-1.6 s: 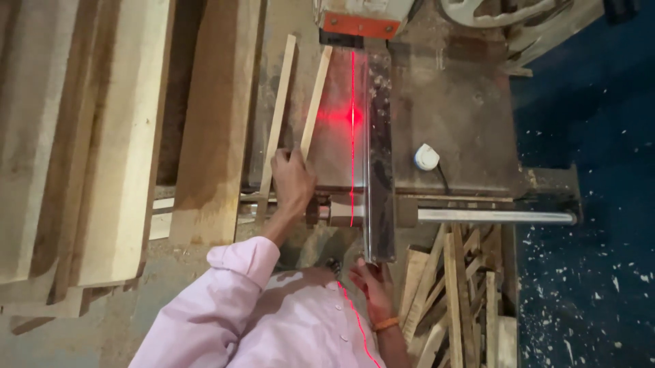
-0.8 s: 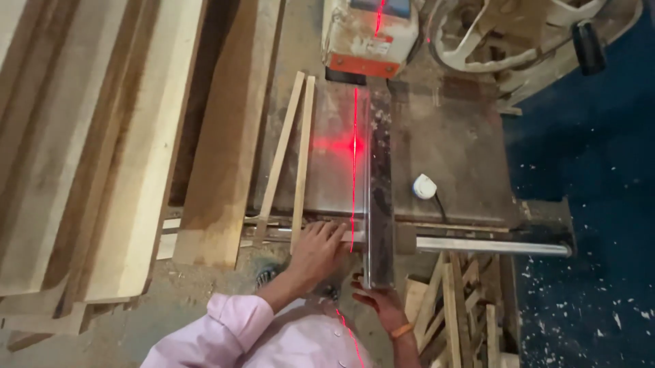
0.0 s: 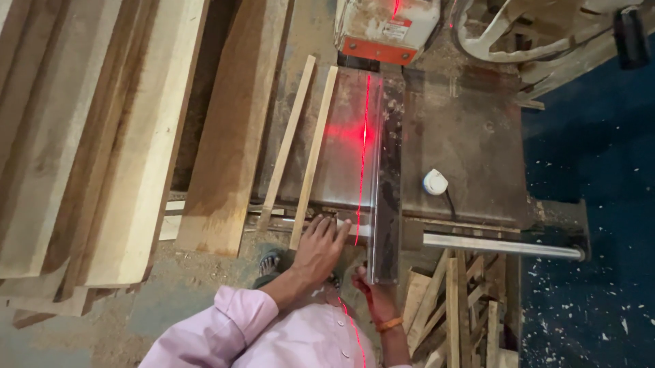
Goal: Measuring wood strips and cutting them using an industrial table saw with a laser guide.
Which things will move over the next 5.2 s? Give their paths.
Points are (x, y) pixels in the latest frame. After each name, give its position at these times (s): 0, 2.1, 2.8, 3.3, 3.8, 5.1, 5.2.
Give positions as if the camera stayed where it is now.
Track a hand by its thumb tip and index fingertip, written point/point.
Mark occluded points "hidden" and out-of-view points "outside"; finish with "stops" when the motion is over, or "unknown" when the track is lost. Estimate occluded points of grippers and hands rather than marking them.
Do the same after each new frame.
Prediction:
left hand: (335, 244)/(346, 219) (334, 229)/(341, 208) stops

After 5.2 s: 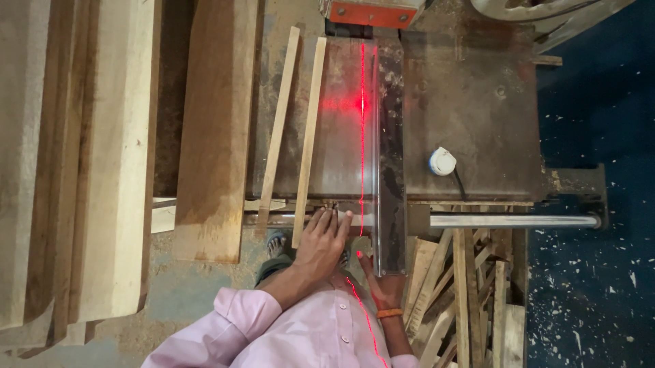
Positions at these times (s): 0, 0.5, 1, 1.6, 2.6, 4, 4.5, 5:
thin pale wood strip: (309, 142) (309, 142) (309, 142) (309, 142) (309, 142) (339, 151) (370, 156) (374, 153)
left hand: (343, 236)/(348, 212) (341, 237)/(348, 211) (343, 237)/(348, 211) (345, 237)/(348, 211) (341, 238)/(348, 211) (347, 170)/(330, 161) (365, 181)/(363, 170) (369, 179)/(367, 177)
right hand: (360, 256)/(373, 258) (361, 256)/(371, 262) (361, 256)/(369, 263) (359, 255)/(370, 267) (361, 257)/(369, 260) (413, 279)/(417, 272) (368, 273)/(371, 243) (369, 255)/(369, 241)

